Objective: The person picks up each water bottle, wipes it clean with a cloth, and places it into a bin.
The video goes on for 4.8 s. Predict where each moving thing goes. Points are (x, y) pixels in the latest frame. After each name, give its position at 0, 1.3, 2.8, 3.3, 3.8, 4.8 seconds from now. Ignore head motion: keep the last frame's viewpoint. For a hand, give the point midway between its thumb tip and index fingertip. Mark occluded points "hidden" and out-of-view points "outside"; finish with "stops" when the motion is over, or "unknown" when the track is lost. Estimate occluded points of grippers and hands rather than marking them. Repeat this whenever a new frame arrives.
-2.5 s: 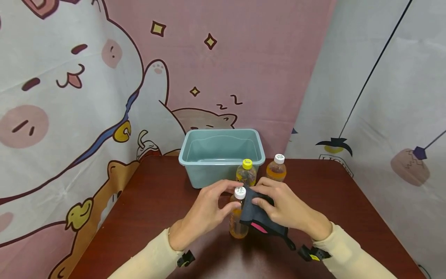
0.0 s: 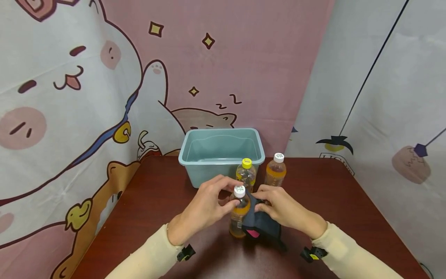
dark gray cloth with pink underside: (261, 222) (259, 228) (263, 221) (266, 233) (266, 235) (265, 219)
right hand: (255, 206) (255, 208) (254, 201) (254, 221) (254, 226) (255, 203)

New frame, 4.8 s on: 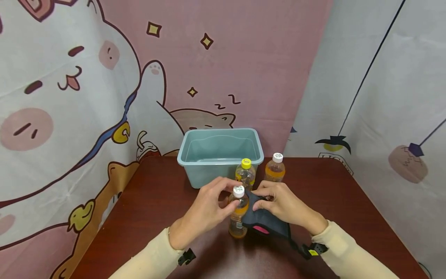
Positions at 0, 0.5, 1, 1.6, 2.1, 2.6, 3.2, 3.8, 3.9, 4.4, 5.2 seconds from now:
dark gray cloth with pink underside: (263, 219) (261, 213) (261, 214) (264, 217) (266, 234) (264, 228) (262, 216) (265, 213) (265, 213) (262, 217) (263, 234)
right hand: (254, 203) (250, 196) (251, 196) (253, 201) (253, 225) (253, 213) (253, 199) (257, 197) (256, 197) (254, 201) (254, 221)

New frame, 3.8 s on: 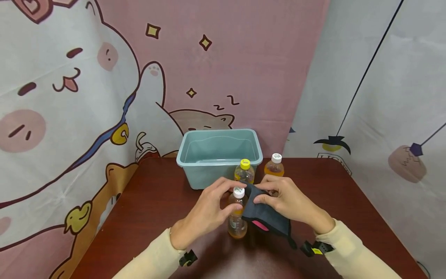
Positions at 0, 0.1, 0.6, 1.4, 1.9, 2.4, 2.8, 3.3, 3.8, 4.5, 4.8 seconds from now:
dark gray cloth with pink underside: (265, 213) (264, 213) (262, 217) (263, 234) (262, 235) (262, 226) (262, 216) (261, 217) (261, 222) (261, 235) (261, 237)
right hand: (257, 198) (255, 197) (253, 201) (254, 222) (253, 224) (254, 211) (253, 199) (252, 199) (255, 205) (254, 222) (255, 224)

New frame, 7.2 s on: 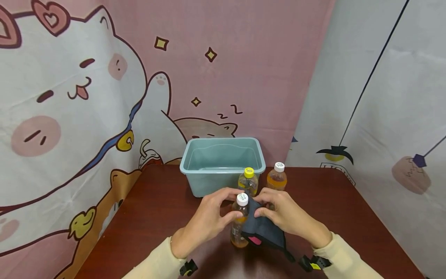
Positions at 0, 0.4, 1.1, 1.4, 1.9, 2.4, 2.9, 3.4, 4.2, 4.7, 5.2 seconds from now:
white-capped bottle with orange label: (240, 223) (241, 223) (242, 223) (241, 222) (240, 222) (239, 222) (239, 222) (241, 222) (242, 221) (237, 222) (226, 204)
dark gray cloth with pink underside: (263, 228) (261, 238) (262, 246) (262, 240) (262, 226) (260, 225) (261, 225) (264, 224) (274, 220) (280, 220) (283, 220)
left hand: (249, 205) (248, 205) (249, 205) (249, 205) (249, 203) (248, 203) (248, 204) (248, 204) (248, 203) (244, 203) (230, 186)
right hand: (257, 212) (258, 223) (257, 234) (257, 223) (257, 208) (256, 206) (258, 207) (264, 206) (276, 205) (285, 205) (289, 206)

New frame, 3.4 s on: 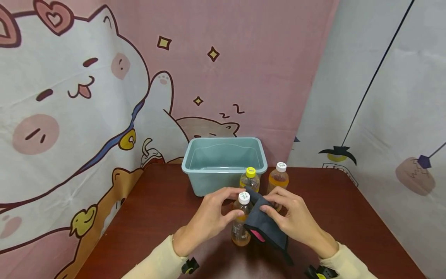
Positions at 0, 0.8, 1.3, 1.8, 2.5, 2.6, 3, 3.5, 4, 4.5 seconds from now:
white-capped bottle with orange label: (242, 222) (243, 220) (239, 221) (229, 202) (202, 146) (200, 141) (197, 133) (201, 138) (200, 146) (203, 153)
dark gray cloth with pink underside: (266, 224) (275, 220) (282, 220) (285, 220) stops
left hand: (250, 203) (250, 203) (246, 203) (232, 186) (195, 123) (194, 118) (196, 109) (202, 120) (201, 129) (201, 138)
right hand: (266, 206) (278, 205) (287, 205) (290, 206) stops

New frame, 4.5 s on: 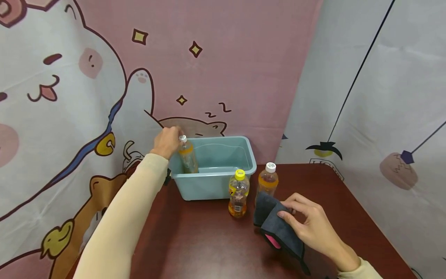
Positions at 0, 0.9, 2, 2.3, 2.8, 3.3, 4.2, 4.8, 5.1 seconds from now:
yellow-capped clear bottle: (238, 194) (238, 194) (239, 197) (240, 197) (238, 194) (234, 180) (201, 149) (179, 149) (181, 153)
left hand: (187, 139) (198, 137) (251, 177) (251, 178) (248, 176) (239, 158) (204, 119) (181, 123) (184, 129)

